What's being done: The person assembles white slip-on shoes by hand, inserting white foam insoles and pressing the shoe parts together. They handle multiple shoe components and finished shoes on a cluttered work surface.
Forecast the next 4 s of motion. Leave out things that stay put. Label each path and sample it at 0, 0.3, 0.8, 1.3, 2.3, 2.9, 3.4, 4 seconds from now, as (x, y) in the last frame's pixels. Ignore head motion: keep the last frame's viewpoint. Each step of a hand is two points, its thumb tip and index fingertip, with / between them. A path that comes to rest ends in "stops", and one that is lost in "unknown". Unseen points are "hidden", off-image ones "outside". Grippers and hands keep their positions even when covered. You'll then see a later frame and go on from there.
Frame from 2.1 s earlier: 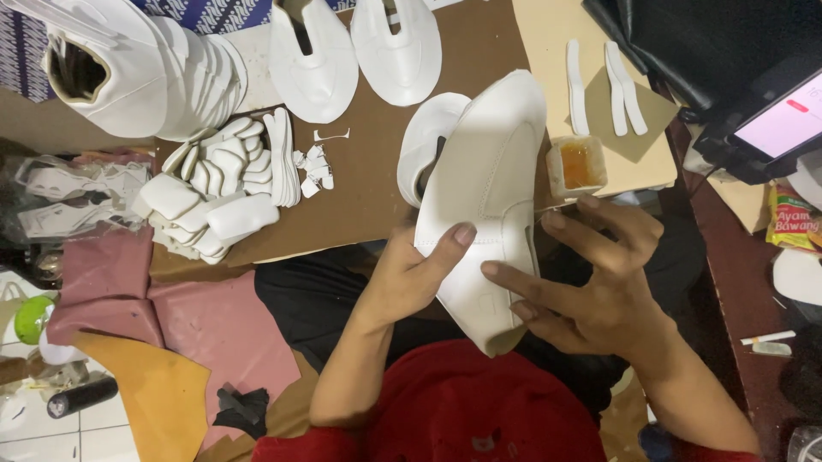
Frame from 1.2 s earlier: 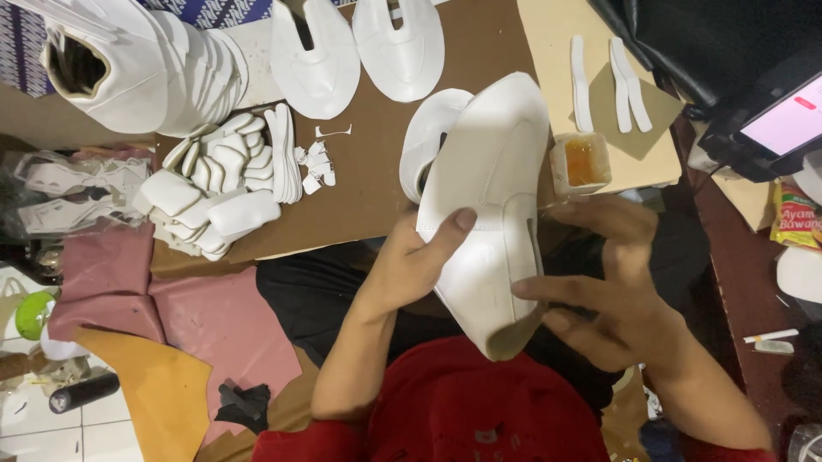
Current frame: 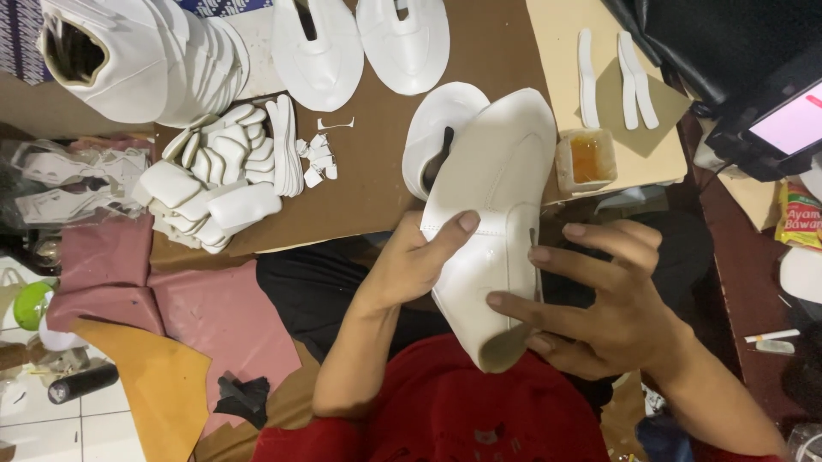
white shoe upper: (488, 228) (500, 238) (464, 188) (498, 191) (458, 145) (459, 133) (496, 149) (505, 153)
left hand: (471, 217)/(476, 246) (477, 232)/(467, 261) (397, 202)/(432, 164) (384, 168)/(446, 160) (451, 252)/(439, 196) (452, 244)/(448, 202) (470, 265)/(479, 215) (474, 277)/(485, 229)
right hand: (535, 343)/(496, 303) (553, 318)/(504, 281) (565, 305)/(603, 234) (551, 235)/(631, 151) (577, 164)/(584, 152) (599, 180)/(604, 182) (522, 217)/(497, 209) (519, 231)/(495, 214)

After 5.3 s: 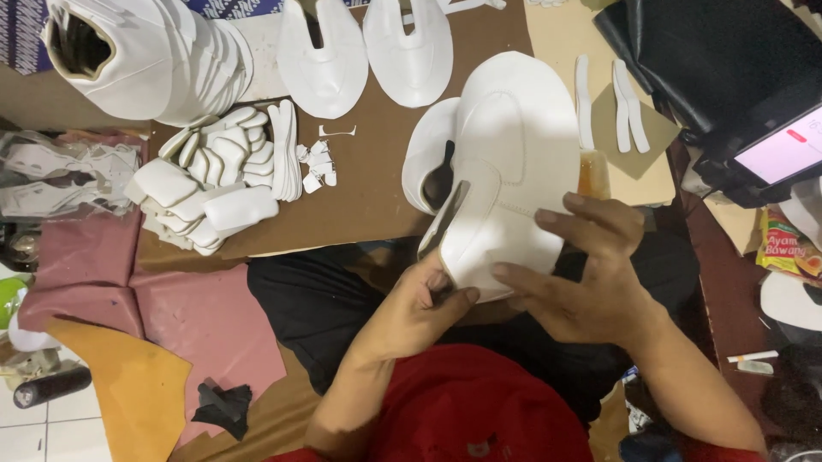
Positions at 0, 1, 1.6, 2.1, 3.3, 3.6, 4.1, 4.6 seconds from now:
white shoe upper: (507, 180) (514, 186) (468, 176) (469, 131) (319, 34) (320, 46) stops
white shoe upper: (430, 154) (430, 154) (430, 154) (430, 154) (430, 154) (430, 154) (470, 144) (464, 134)
left hand: (481, 293)/(490, 232) (484, 301)/(498, 241) (471, 246)/(470, 201) (462, 148)/(522, 149) (331, 79)/(327, 61) (439, 145)/(409, 140) (451, 150)/(407, 156) (442, 150)/(429, 151)
right hand: (522, 284)/(500, 271) (502, 294)/(476, 270) (487, 300)/(550, 272) (514, 237)/(510, 221) (541, 239)/(565, 200) (565, 202)/(594, 177) (570, 185)/(585, 186) (603, 214)/(619, 198)

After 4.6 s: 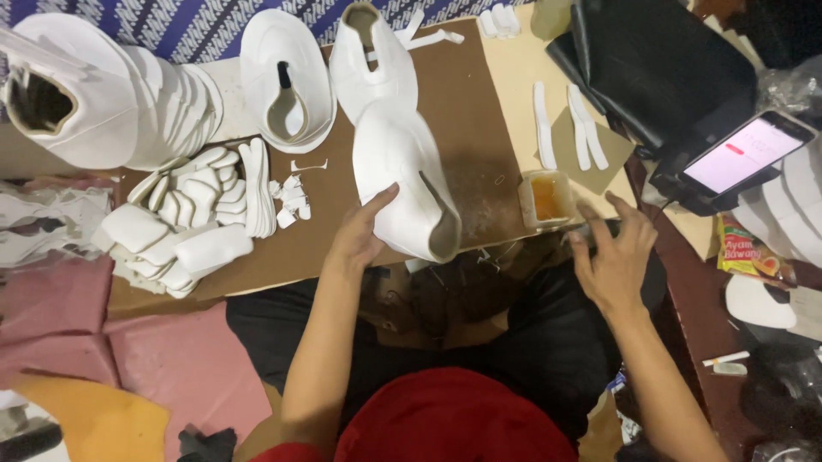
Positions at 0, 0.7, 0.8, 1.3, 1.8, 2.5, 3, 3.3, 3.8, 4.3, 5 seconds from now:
white shoe upper: (405, 182) (402, 243) (415, 253) (439, 288) (435, 291) (434, 284) (437, 294) (437, 295) (444, 297) (399, 240) (437, 306)
left hand: (404, 183)/(395, 183) (398, 225)/(417, 247) (417, 233)/(428, 257) (437, 283)/(432, 316) (440, 286)/(426, 323) (440, 283)/(419, 316) (443, 276)/(436, 307) (443, 276)/(434, 309) (440, 272)/(444, 294) (371, 272)/(426, 228) (418, 277)/(445, 257)
right hand: (565, 233)/(579, 217) (544, 250)/(567, 257) (531, 276)/(548, 270) (481, 339)/(461, 320) (486, 343)/(463, 321) (574, 382)/(612, 334) (494, 373)/(464, 359) (495, 378)/(463, 355) (526, 347)/(503, 327) (492, 334)/(583, 296) (539, 290)/(543, 265)

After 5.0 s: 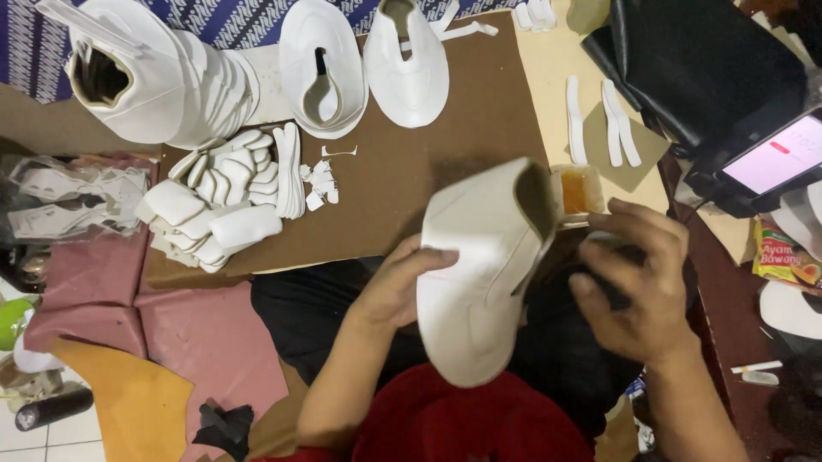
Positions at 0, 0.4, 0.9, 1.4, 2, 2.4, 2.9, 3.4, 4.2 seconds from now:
white shoe upper: (483, 269) (478, 277) (476, 285) (472, 289) (472, 299) (465, 311) (401, 324) (408, 63) (394, 44)
left hand: (451, 255)/(478, 238) (457, 250)/(483, 256) (456, 253)/(481, 266) (451, 240)/(475, 250) (450, 242)/(475, 253) (444, 243)/(464, 244) (415, 217)/(437, 224) (405, 230)/(426, 229) (308, 178)/(301, 177)
right hand: (575, 272)/(581, 246) (514, 305)/(506, 257) (514, 312)/(506, 264) (597, 318)/(579, 306) (516, 336)/(497, 286) (564, 324)/(549, 300) (545, 317)/(530, 273) (429, 125)/(426, 99) (402, 109)/(391, 60)

